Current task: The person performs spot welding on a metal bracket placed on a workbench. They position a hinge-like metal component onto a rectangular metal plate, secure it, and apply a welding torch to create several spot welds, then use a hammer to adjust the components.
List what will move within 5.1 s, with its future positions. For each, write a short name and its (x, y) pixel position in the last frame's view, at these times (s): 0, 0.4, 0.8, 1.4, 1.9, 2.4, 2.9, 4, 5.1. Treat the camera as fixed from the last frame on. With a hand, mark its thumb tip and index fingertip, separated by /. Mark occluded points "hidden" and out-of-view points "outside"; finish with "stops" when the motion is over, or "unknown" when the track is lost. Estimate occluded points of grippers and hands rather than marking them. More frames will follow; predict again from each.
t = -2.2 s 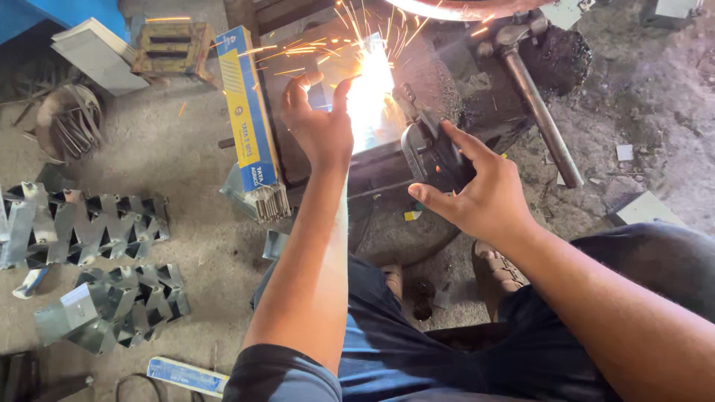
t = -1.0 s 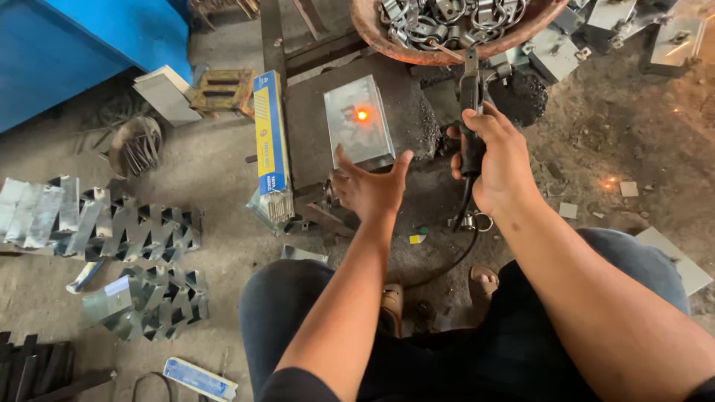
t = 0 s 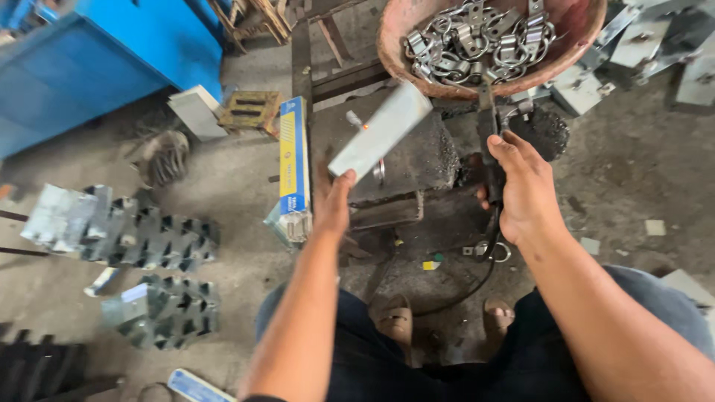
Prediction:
black welding electrode holder: (492, 145) (455, 166) (449, 172) (455, 171) (453, 169) (476, 159) (388, 211) stops
rectangular sheet metal box: (380, 132) (387, 167) (390, 159) stops
left hand: (338, 169)/(330, 151) (353, 209)/(334, 142) (360, 216)/(341, 185) (405, 271)/(401, 249) (405, 268)/(403, 246) (412, 270)/(408, 245) (421, 275)/(420, 249) (415, 275)/(412, 257) (415, 274)/(416, 251)
right hand: (493, 143)/(498, 130) (447, 184)/(471, 158) (442, 189)/(464, 165) (460, 179)/(465, 168) (458, 180)/(465, 165) (482, 161)/(481, 139) (403, 242)/(402, 193) (389, 238)/(387, 201) (391, 234)/(392, 197)

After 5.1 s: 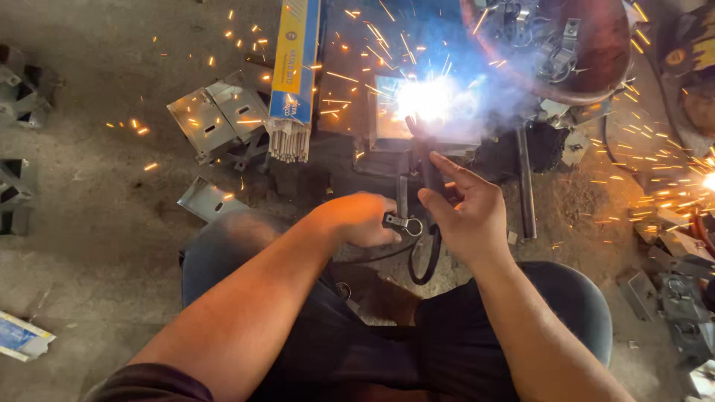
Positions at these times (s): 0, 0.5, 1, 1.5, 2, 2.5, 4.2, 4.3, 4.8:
black welding electrode holder: (425, 170) (467, 188) (662, 296) (608, 376) hidden hidden hidden hidden hidden
rectangular sheet metal box: (427, 114) (427, 114) (430, 109) (442, 120) outside outside hidden hidden hidden
rectangular sheet metal box with tabs: hidden hidden hidden hidden hidden hidden (269, 147) (327, 139) (387, 140)
left hand: (395, 242)/(394, 217) (404, 234)/(402, 212) (387, 142)/(392, 53) (430, 126)/(485, 80) outside (266, 117)/(255, 102) (238, 130)/(245, 103) (306, 148)/(315, 111) (411, 184)/(424, 164)
right hand: (423, 195)/(435, 156) (479, 214)/(469, 174) (686, 304)/(674, 272) (637, 385)/(626, 374) outside (704, 338)/outside unknown

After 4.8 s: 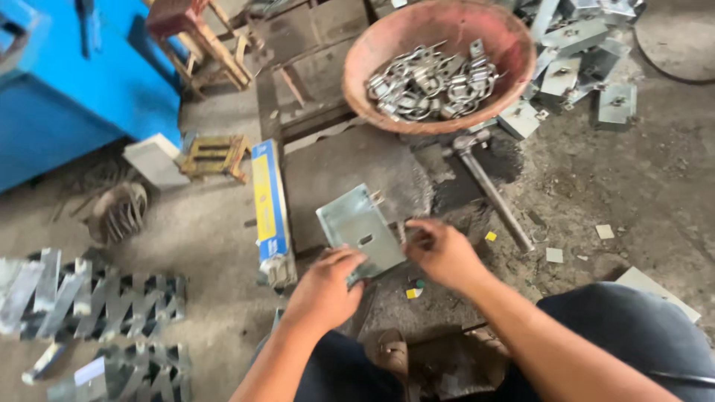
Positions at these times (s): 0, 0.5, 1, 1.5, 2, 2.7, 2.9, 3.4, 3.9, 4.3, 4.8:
rectangular sheet metal box with tabs: (361, 232) (384, 269) (393, 265) (372, 255) (372, 255) (384, 244) stops
metal ring latch: hidden hidden (468, 72) (408, 177) (387, 218) (368, 227) (369, 225) (369, 225) (374, 228) stops
steel ball-peen hammer: (489, 188) (489, 188) (489, 188) (489, 188) (489, 188) (489, 168) (458, 174) (587, 280) (570, 304) (446, 236) (523, 241)
left hand: (362, 280)/(366, 256) (487, 105)/(476, 94) (481, 79)/(464, 82) (365, 146)/(380, 146) (359, 190)/(368, 179) (355, 203)/(353, 194) (357, 203)/(360, 195) (357, 204)/(357, 196) (356, 206)/(350, 195) (357, 210)/(352, 204) (354, 210)/(350, 205)
right hand: (410, 248)/(412, 225) (415, 249)/(417, 221) (430, 235)/(435, 214) (479, 179)/(446, 180) (419, 237)/(425, 182) (497, 209)/(509, 186) (473, 220)/(488, 214) (441, 308)/(448, 283) (495, 322)/(516, 279) (462, 293)/(476, 250) (494, 268)/(498, 255)

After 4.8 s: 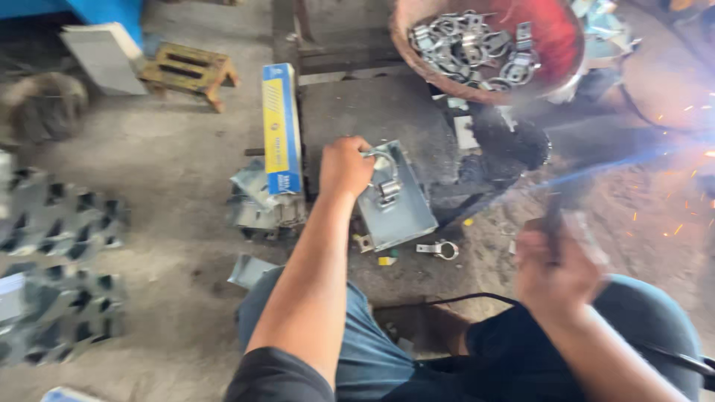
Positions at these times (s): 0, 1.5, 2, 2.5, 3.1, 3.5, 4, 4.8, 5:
black welding electrode holder: hidden hidden hidden hidden (475, 146) (448, 160) (444, 160) stops
rectangular sheet metal box with tabs: (393, 198) (381, 135) (378, 134) (382, 136) (383, 133) (380, 134) (380, 132) stops
steel ball-peen hammer: (555, 212) (529, 167) stops
left hand: (372, 156)/(368, 150) (380, 127)/(379, 122) (377, 123)/(377, 118) (376, 122)/(373, 116) (378, 120)/(375, 115) (380, 120)/(376, 115) (380, 119)/(377, 113) (370, 123)/(372, 116) (372, 120)/(373, 115)
right hand: (527, 231)/(529, 221) (613, 227)/(629, 198) unknown

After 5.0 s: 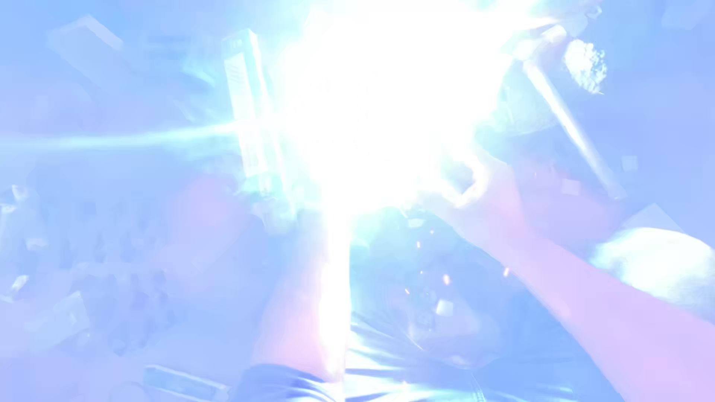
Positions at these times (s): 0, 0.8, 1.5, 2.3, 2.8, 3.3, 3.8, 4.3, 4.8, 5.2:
black welding electrode holder: (431, 153) (433, 146) (429, 144) (531, 101) (563, 93) (549, 106) (444, 164) (432, 168) stops
rectangular sheet metal box with tabs: (360, 106) (363, 101) (365, 103) (343, 120) (342, 107) (345, 97) (357, 146) (366, 143) stops
left hand: (347, 100)/(347, 93) (358, 97)/(350, 95) (352, 92)/(342, 87) (397, 156)/(313, 143) (292, 170)/(346, 143) (297, 161)/(347, 136) (323, 204)/(288, 127) (415, 266)/(410, 247) (418, 276)/(411, 248) (418, 274)/(412, 247)
right hand: (411, 196)/(446, 130) (419, 185)/(445, 131) (418, 182)/(442, 129) (553, 101)/(518, 106) (589, 92)/(553, 93) (577, 100)/(542, 102) (437, 192)/(459, 145) (422, 205)/(445, 154) (427, 210)/(449, 157) (427, 211)/(450, 153)

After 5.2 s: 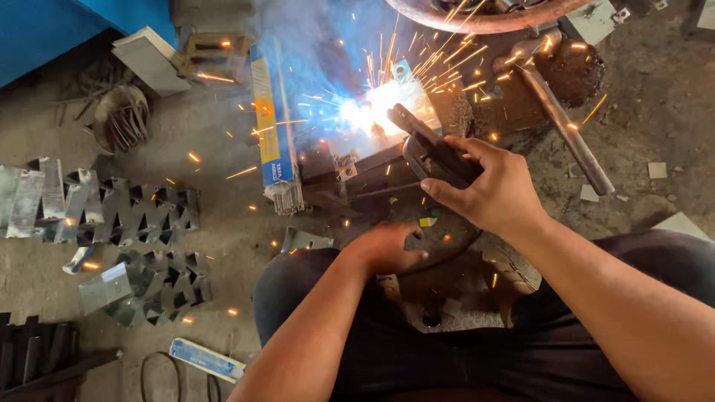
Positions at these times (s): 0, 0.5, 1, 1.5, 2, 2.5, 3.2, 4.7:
black welding electrode holder: (436, 154) (448, 137) (398, 164) (391, 180) (402, 180) (398, 180) (399, 176) outside
rectangular sheet metal box with tabs: (378, 125) (378, 125) (378, 125) (378, 125) (378, 125) (378, 125) (378, 125) (367, 155)
left hand: (424, 258)/(419, 235) (427, 254)/(426, 225) (439, 260)/(438, 235) (444, 266)/(439, 232) (440, 265)/(442, 229) (442, 266)/(443, 231) (441, 261)/(441, 227) (309, 143)/(318, 152)
right hand: (428, 189)/(452, 139) (459, 144)/(459, 123) (429, 208)/(417, 181) (406, 214)/(397, 194) (413, 205)/(406, 186) (411, 204)/(404, 185) (411, 201)/(404, 180) outside

